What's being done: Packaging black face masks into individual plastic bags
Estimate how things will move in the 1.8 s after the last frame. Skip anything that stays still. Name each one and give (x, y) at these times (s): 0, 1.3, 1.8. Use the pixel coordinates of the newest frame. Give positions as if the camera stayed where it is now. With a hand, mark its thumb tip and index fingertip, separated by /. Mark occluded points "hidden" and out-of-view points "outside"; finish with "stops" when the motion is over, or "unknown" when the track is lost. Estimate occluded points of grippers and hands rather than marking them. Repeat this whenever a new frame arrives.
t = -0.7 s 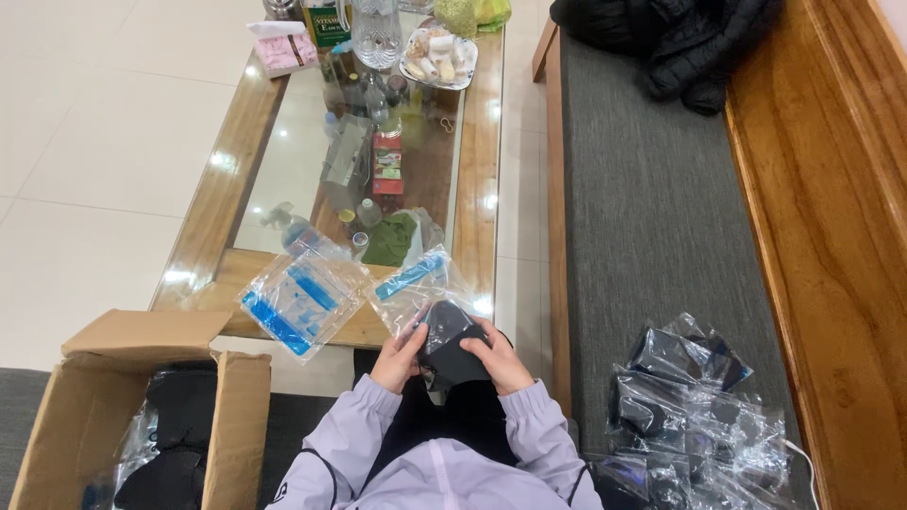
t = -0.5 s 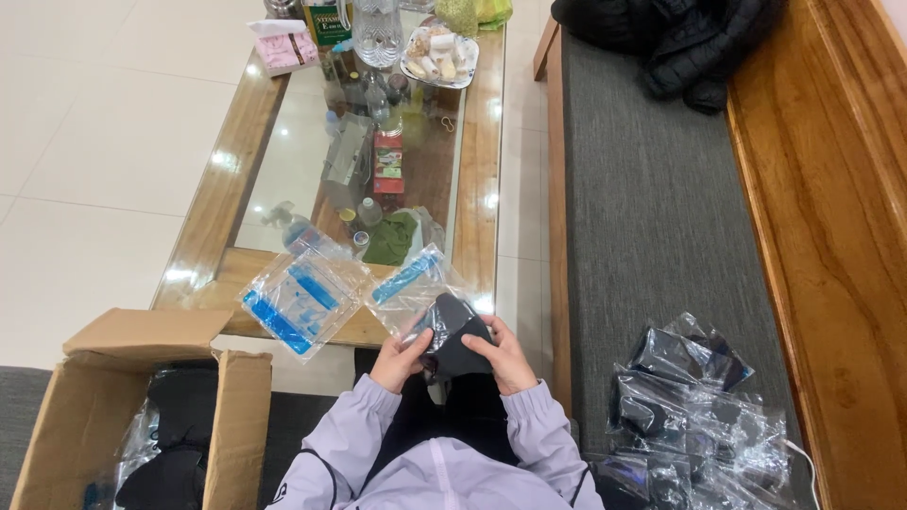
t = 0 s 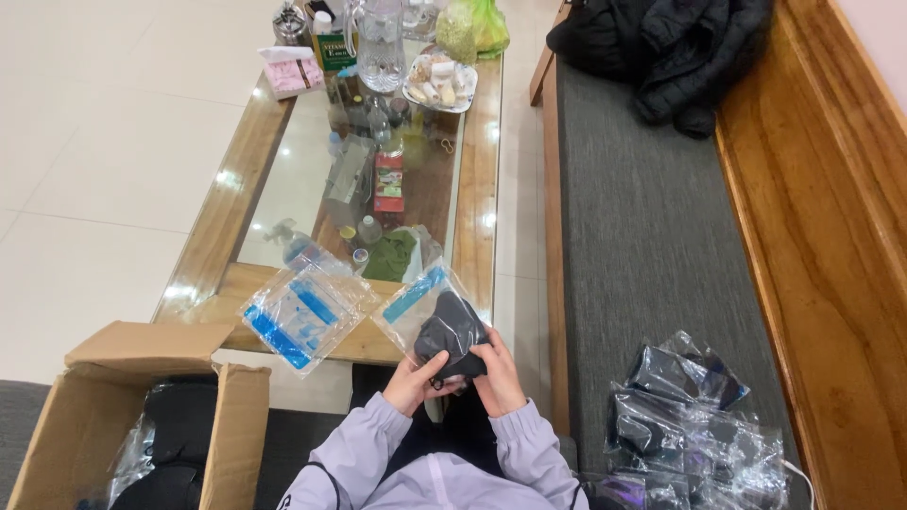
black face mask: (451, 337) (427, 342) (439, 336)
clear plastic bag with blue strip: (431, 315) (427, 350) (439, 334)
left hand: (451, 353)/(448, 346) (407, 345)/(421, 331) (429, 357)/(423, 317)
right hand: (469, 343)/(473, 323) (437, 364)/(463, 321) (443, 355)/(454, 318)

